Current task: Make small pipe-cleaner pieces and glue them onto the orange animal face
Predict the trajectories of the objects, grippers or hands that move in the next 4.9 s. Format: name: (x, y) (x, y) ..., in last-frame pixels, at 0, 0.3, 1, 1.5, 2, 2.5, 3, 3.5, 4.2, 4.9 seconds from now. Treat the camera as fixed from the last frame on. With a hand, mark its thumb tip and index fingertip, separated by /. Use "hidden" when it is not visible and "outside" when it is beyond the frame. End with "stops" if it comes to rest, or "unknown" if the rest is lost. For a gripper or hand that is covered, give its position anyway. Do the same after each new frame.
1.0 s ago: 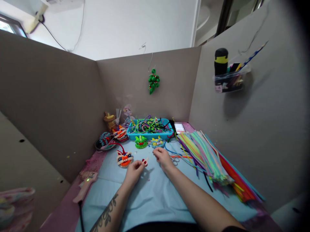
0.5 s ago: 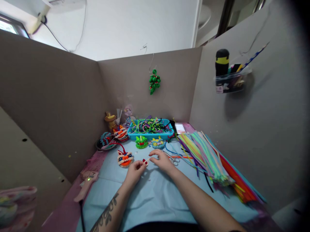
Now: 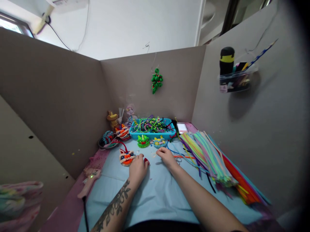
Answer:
small red pipe-cleaner ear piece: (146, 160) (147, 158) (147, 161) (147, 160) (155, 148) stops
left hand: (146, 161)/(144, 158) (147, 162)/(147, 156) (149, 165)/(143, 162) (147, 162)/(146, 163) (155, 149)/(155, 149) (156, 150)/(156, 150) (156, 151)/(156, 150) (156, 151)/(156, 150) (155, 149)/(155, 150) (156, 151)/(158, 150)
right hand: (157, 152)/(158, 154) (156, 153)/(157, 155) (155, 150)/(156, 152) (151, 151)/(153, 154) (158, 145)/(160, 148) (159, 147)/(160, 149) (158, 145)/(160, 148) (158, 145)/(158, 147) stops

